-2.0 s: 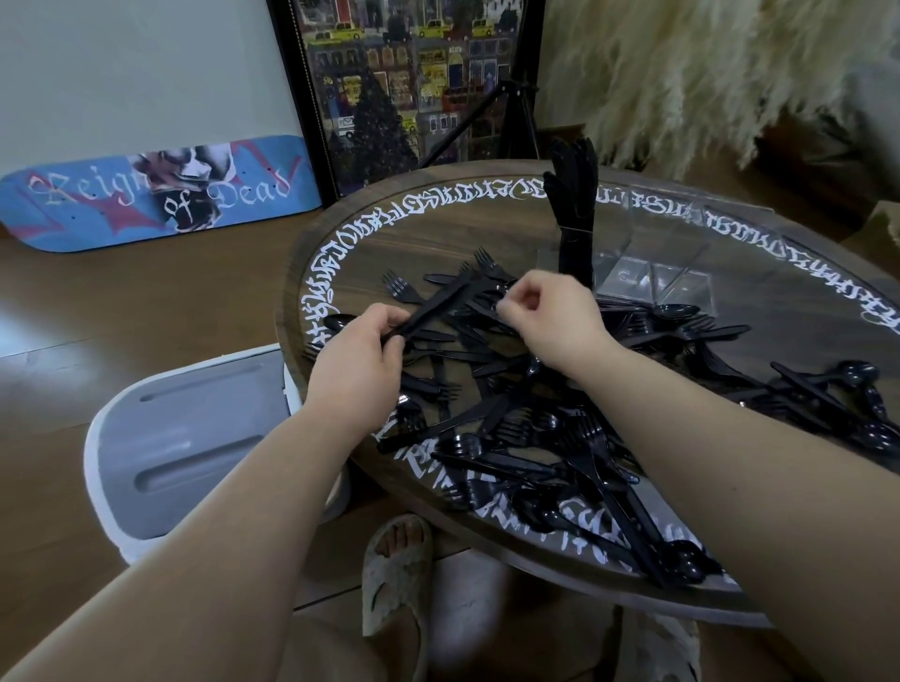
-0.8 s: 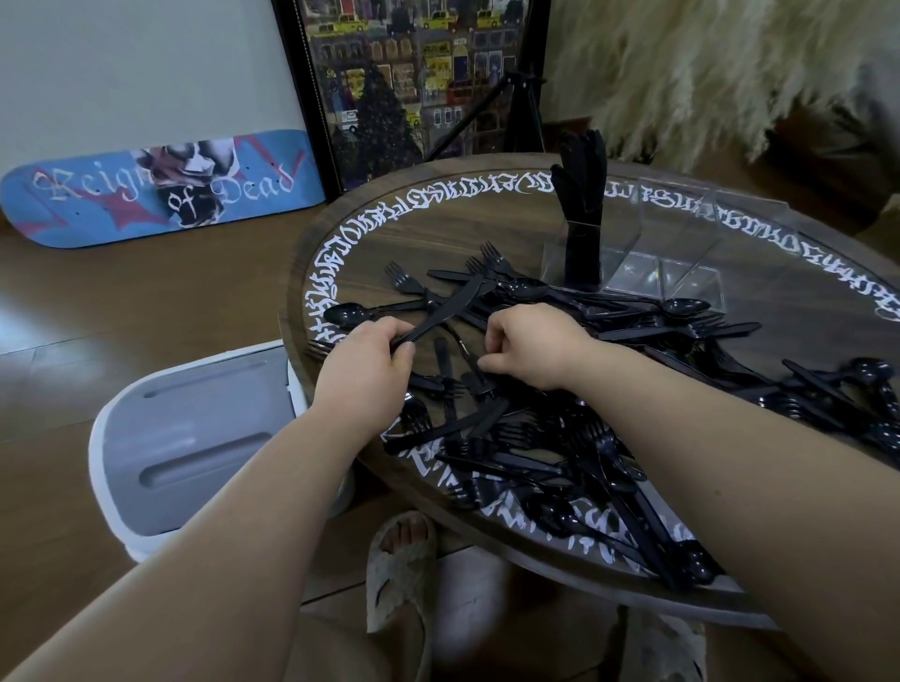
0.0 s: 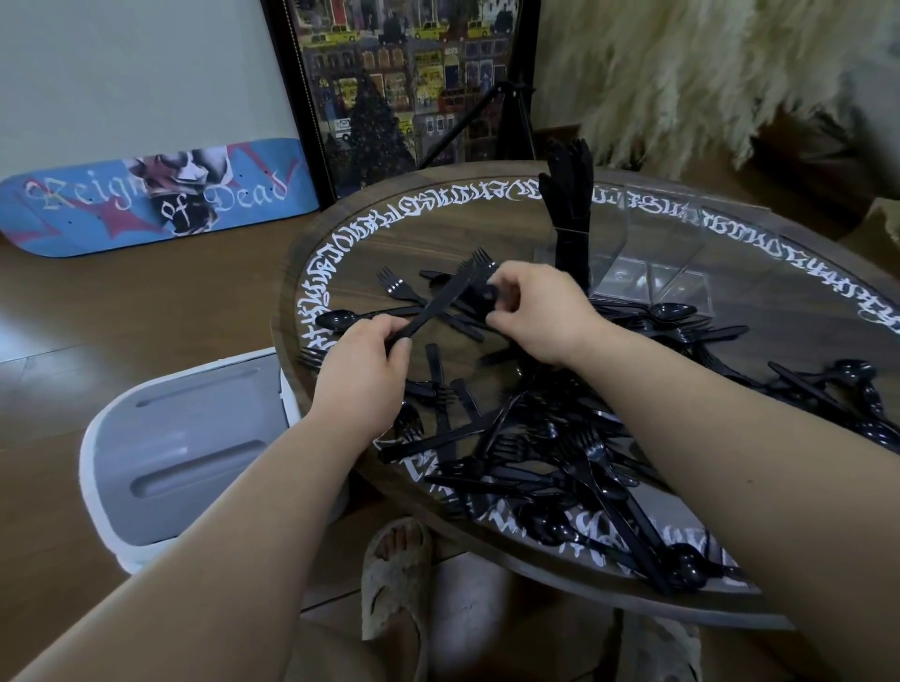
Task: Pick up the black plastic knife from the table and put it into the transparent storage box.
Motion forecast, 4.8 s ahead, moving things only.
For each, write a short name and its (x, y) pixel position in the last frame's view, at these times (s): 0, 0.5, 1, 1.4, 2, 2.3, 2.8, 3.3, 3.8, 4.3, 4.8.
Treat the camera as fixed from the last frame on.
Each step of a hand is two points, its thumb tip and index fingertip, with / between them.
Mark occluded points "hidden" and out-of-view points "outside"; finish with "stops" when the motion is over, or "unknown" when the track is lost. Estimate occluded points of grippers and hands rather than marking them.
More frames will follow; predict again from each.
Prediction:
black plastic knife: (435, 307) (529, 300) (634, 352) (636, 321) (642, 350) (641, 349) (655, 309) (694, 126) (583, 210) hidden hidden
black plastic knife: (512, 345) (606, 315) (649, 352) (647, 353) (647, 349) (646, 349) (660, 311) (700, 122) (586, 210) hidden hidden
left hand: (402, 332)/(409, 320) (493, 336)/(503, 326) (599, 374)/(621, 368) (592, 352)/(620, 346) (590, 368)/(612, 341) (591, 364)/(615, 332) (581, 320)/(599, 298) (563, 172)/(546, 167) (553, 176)/(548, 174) (550, 192)/(562, 189) (540, 229)/(531, 206)
right hand: (490, 313)/(489, 301) (639, 272)/(650, 231) (714, 321)/(697, 318) (712, 327)/(708, 328) (727, 317)/(703, 326) (705, 322)/(708, 338) (700, 302)/(715, 298) (738, 85)/(747, 66) (589, 174)/(576, 172) (564, 201)/(587, 173) (597, 225)/(610, 184)

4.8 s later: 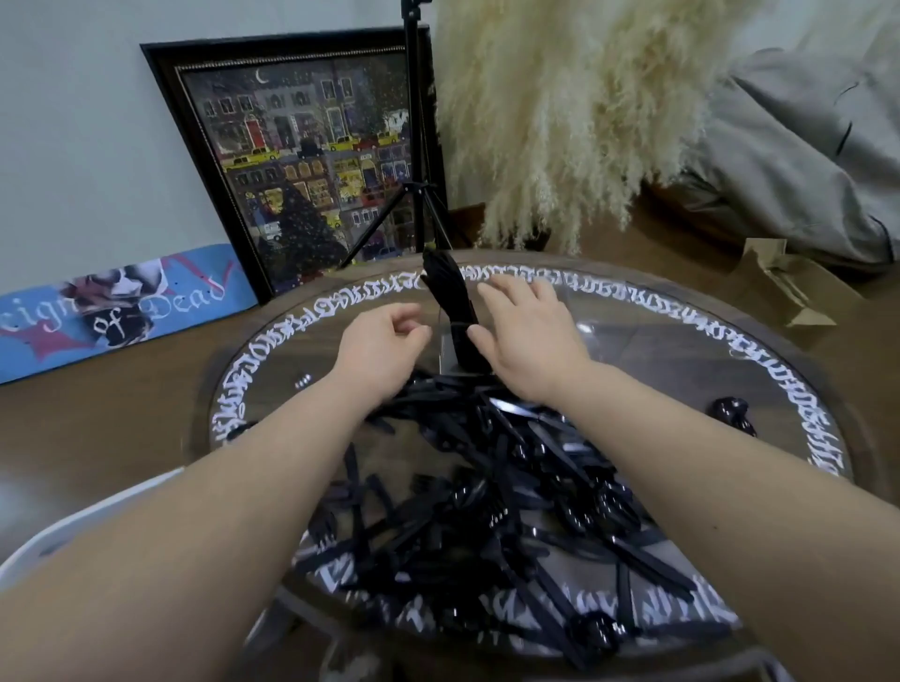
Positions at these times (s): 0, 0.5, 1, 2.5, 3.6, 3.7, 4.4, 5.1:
black plastic knife: hidden hidden hidden (354, 549) (371, 541) (369, 543) (393, 548) (441, 559)
black plastic knife: hidden hidden hidden (447, 547) (434, 536) (435, 533) (465, 497) (525, 521)
left hand: (425, 327)/(418, 306) (458, 552)/(455, 500) (402, 620)/(410, 542) (343, 545)/(366, 526) (376, 541)/(380, 509) (372, 543)/(379, 509) (395, 542)/(401, 529) (437, 562)/(441, 528)
right hand: (469, 321)/(479, 282) (519, 570)/(523, 505) (518, 571)/(512, 505) (484, 545)/(490, 508) (440, 559)/(469, 541) (444, 554)/(468, 533) (506, 485)/(505, 493) (588, 492)/(579, 498)

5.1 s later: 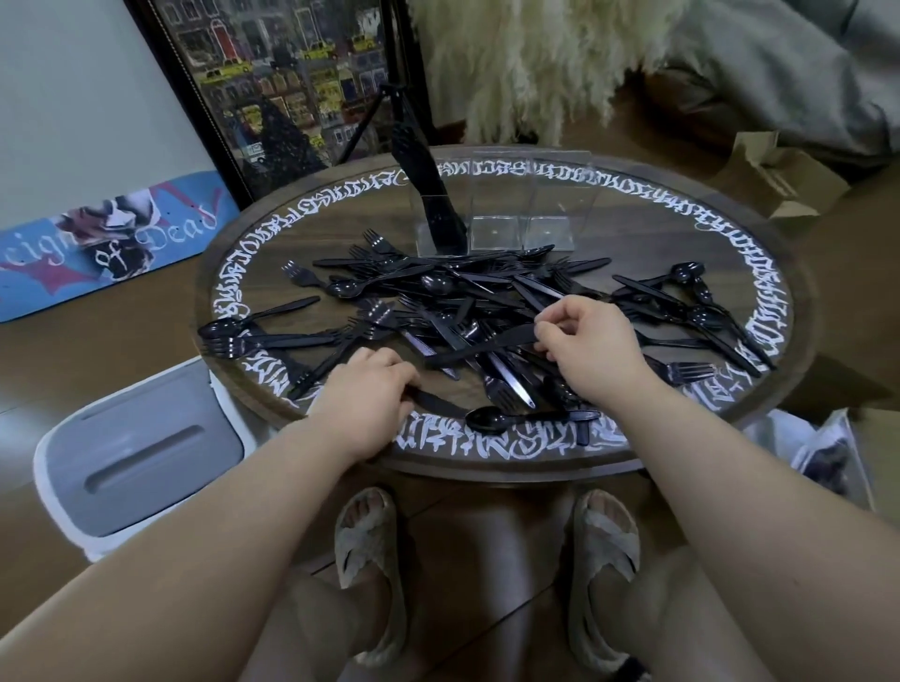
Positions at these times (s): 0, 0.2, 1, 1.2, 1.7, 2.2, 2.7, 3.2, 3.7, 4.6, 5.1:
black plastic knife: (420, 398) (422, 405) (452, 349) (446, 351) (348, 336) (372, 379) (327, 347) (306, 322) (391, 316) (436, 267) (436, 101)
black plastic knife: (485, 347) (495, 344) (468, 344) (460, 346) (354, 332) (378, 377) (330, 343) (308, 318) (392, 312) (438, 263) (436, 97)
black plastic knife: hidden hidden hidden hidden hidden hidden hidden (339, 343) (398, 319) (440, 267) (439, 101)
left hand: (416, 398)/(420, 376) (418, 397)/(417, 386) (432, 352)/(450, 330) (429, 363)/(444, 336) (323, 343)/(339, 318) (354, 381)/(364, 348) (302, 356)/(307, 327) (276, 336)/(289, 313) (357, 331)/(379, 302) (399, 300)/(423, 249) (393, 220)/(409, 171)
right hand: (541, 323)/(532, 327) (551, 323)/(542, 324) (501, 333)/(489, 333) (486, 336)/(479, 334) (451, 387)/(430, 347) (419, 401)/(426, 349) (380, 325)/(373, 303) (369, 313)/(369, 310) (425, 304)/(432, 290) (454, 250)/(440, 237) (455, 47)/(436, 43)

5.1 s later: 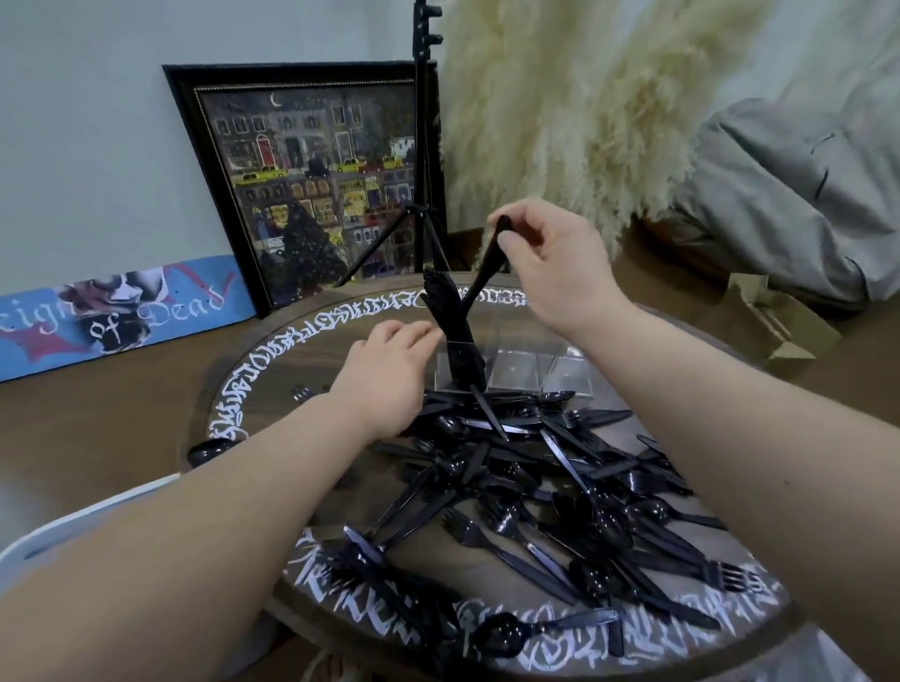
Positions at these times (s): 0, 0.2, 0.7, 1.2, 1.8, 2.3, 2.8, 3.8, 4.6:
black plastic knife: (481, 276) (467, 313) (452, 331) hidden hidden hidden hidden hidden hidden
black plastic knife: (482, 274) (468, 313) (453, 331) hidden hidden hidden hidden hidden hidden
black plastic knife: (484, 276) (469, 313) (455, 331) hidden hidden hidden hidden hidden hidden
left hand: (418, 365)/(438, 317) (418, 368)/(440, 322) (416, 378)/(435, 325) (450, 523)/(454, 468) (406, 552)/(438, 525) (386, 539)/(391, 479) (472, 576)/(477, 509) (471, 550)/(463, 553) (448, 502)/(458, 480)
right hand: (505, 233)/(487, 227) (469, 267)/(450, 265) (440, 313)/(446, 294) (536, 483)/(531, 465) (514, 494)/(504, 475) (521, 474)/(524, 469) (554, 500)/(543, 492) (546, 562)/(525, 531) (526, 486)/(511, 452)

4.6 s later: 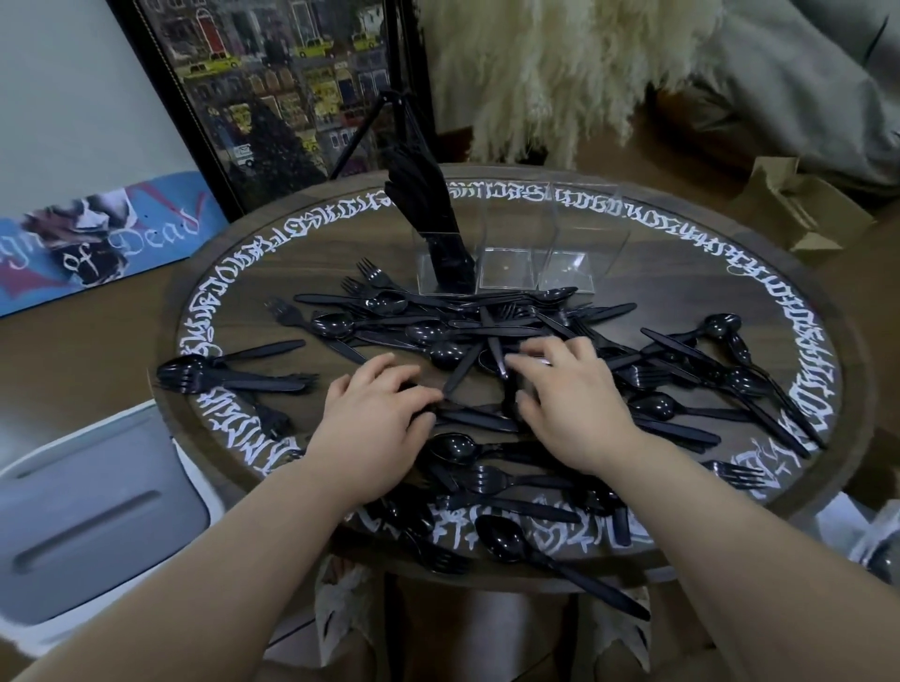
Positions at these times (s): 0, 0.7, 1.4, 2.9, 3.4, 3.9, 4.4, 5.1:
bunch of black plastic knives: hidden hidden hidden (410, 343) (421, 346) (413, 298) (449, 285) (548, 326)
black plastic knife: hidden hidden hidden hidden hidden (398, 298) (420, 289) (442, 324)
left hand: (434, 404)/(446, 383) (427, 392)/(418, 345) (396, 393)/(394, 363) (385, 358)/(391, 330) (390, 343)/(392, 321) (368, 295)/(371, 286) (383, 293)/(391, 265) (453, 352)/(472, 333)
right hand: (519, 385)/(503, 353) (484, 373)/(456, 368) (440, 351)/(450, 329) (454, 354)/(434, 325) (464, 348)/(454, 341) (460, 300)/(441, 292) (522, 278)/(495, 267) (573, 370)/(556, 360)

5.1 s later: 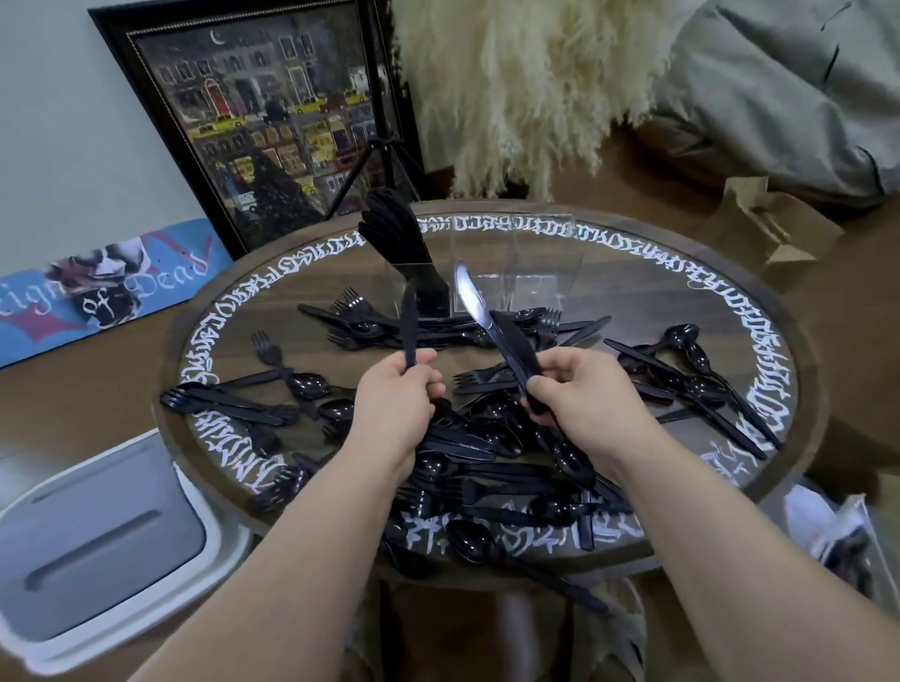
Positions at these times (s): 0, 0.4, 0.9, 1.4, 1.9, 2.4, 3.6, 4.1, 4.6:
bunch of black plastic knives: (503, 342) (467, 357) (462, 365) (478, 379) (471, 366) (479, 362) (477, 372) stops
black plastic knife: (409, 345) (409, 344) (424, 345) (443, 340) (468, 366) (471, 365) (444, 346) (458, 352) (467, 368)
left hand: (420, 369)/(437, 352) (445, 341)/(442, 351) (457, 350)/(453, 370) (458, 343)/(469, 363) (473, 357)/(481, 391) (479, 361)/(489, 392) (464, 351)/(470, 374) (458, 349)/(455, 389) (472, 370)/(464, 404)
right hand: (529, 381)/(510, 373) (495, 399)/(479, 391) (492, 334)/(484, 363) (487, 355)/(477, 356) (475, 348)/(472, 348) (495, 336)/(510, 341) (495, 337)/(498, 344) (498, 336)/(492, 344) (485, 334)/(480, 348)

